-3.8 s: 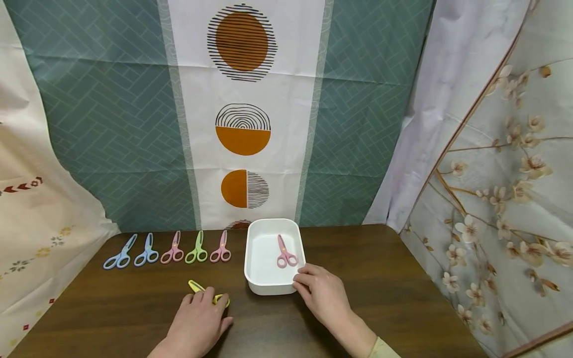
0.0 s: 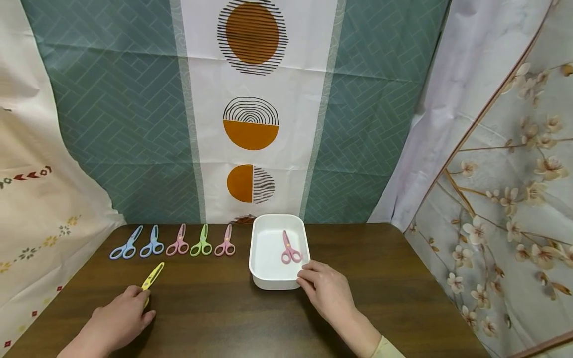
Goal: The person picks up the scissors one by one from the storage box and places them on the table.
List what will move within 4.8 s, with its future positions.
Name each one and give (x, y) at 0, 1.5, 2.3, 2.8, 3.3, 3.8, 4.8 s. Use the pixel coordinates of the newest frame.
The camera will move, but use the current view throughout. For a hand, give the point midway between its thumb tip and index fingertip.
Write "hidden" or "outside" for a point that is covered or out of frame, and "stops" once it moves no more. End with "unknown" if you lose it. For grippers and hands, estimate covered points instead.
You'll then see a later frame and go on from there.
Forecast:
yellow scissors: (145, 287) (112, 288) (106, 289) (103, 289) (103, 288) (103, 287) (103, 292)
left hand: (147, 309) (116, 308) (111, 307) (106, 309) (106, 309) (109, 301) (169, 278)

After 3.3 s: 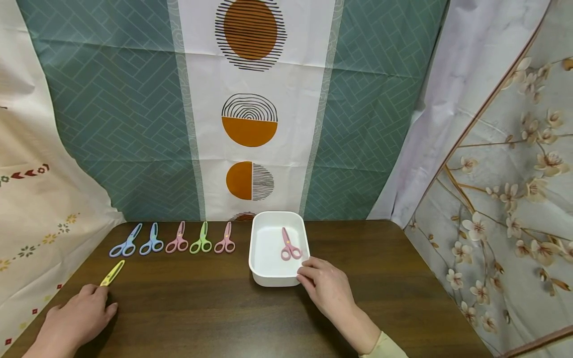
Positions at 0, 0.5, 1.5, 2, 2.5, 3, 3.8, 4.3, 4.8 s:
left hand: (106, 307) (109, 298) (168, 276) (199, 270) (229, 267) (253, 267) (273, 258) (282, 255) (290, 252)

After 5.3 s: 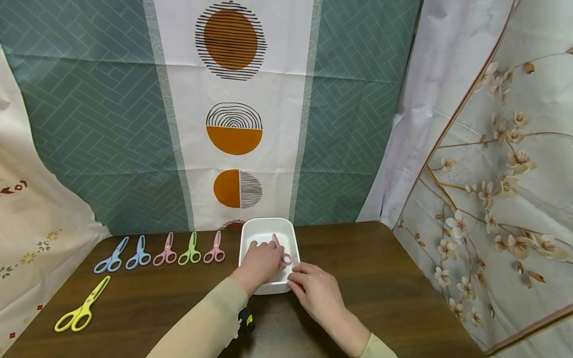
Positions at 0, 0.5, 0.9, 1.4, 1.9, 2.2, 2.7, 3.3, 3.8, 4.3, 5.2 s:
pink scissors: (279, 250) (280, 250) (278, 249) (277, 249) (276, 250) (275, 251) (275, 249) (269, 247) (261, 249) (249, 250) (214, 274)
left hand: (280, 260) (281, 262) (278, 262) (276, 260) (277, 261) (276, 266) (276, 263) (271, 262) (261, 265) (248, 269) (213, 294)

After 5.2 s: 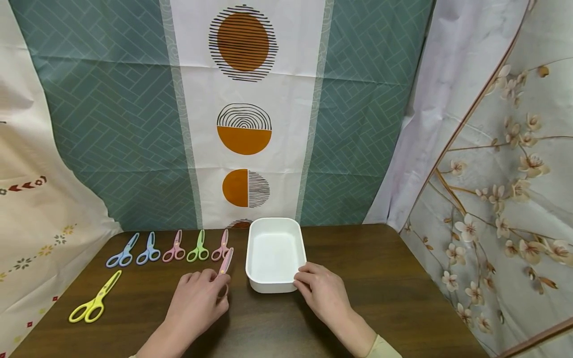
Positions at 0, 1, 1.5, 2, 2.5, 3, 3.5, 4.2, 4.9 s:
pink scissors: (223, 271) (204, 279) (196, 281) (194, 284) (193, 285) (193, 286) (193, 286) (182, 286) (161, 287)
left hand: (221, 290) (203, 299) (198, 302) (196, 305) (196, 303) (198, 308) (203, 311) (186, 312) (165, 313)

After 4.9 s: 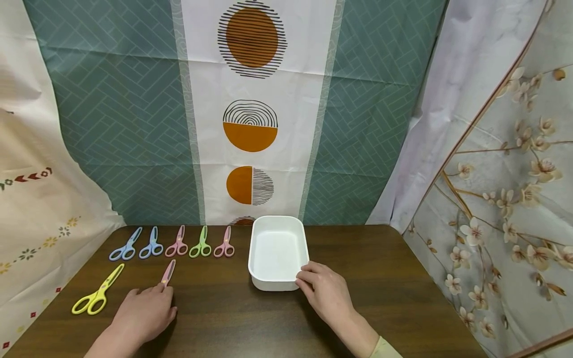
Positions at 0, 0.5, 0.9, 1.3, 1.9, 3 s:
pink scissors: (164, 282) (148, 283) (142, 283) (138, 283) (133, 284) (130, 283)
left hand: (167, 308) (152, 308) (145, 308) (142, 309) (137, 307) (132, 308)

